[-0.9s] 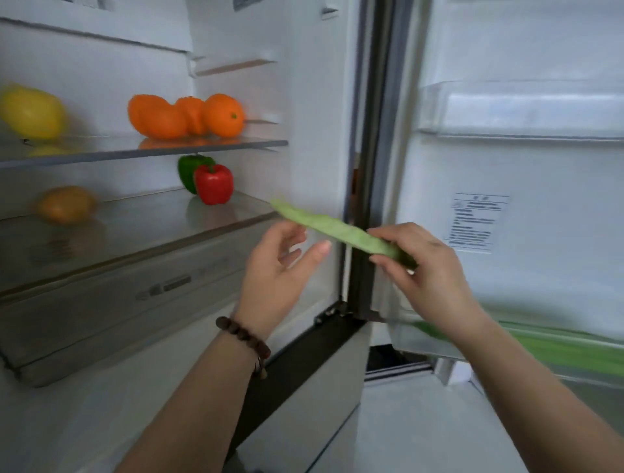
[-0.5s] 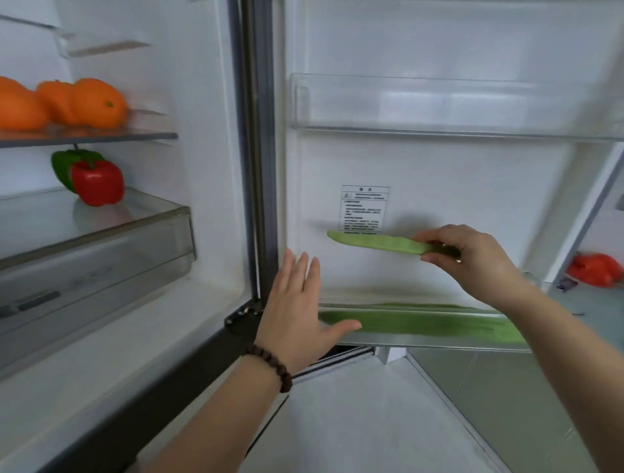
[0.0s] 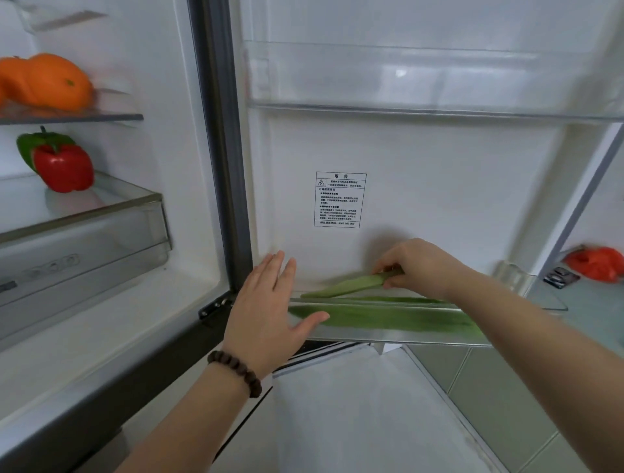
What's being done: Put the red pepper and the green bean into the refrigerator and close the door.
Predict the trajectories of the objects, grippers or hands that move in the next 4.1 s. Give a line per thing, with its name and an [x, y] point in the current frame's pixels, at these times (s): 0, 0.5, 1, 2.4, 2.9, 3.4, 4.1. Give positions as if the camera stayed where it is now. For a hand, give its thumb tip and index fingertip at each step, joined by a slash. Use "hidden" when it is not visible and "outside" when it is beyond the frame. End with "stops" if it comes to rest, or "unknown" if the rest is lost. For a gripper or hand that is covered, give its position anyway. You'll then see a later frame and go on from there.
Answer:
right hand: [383, 284]/[372, 271] [389, 270]/[386, 245] [418, 319]/[411, 290] outside unknown

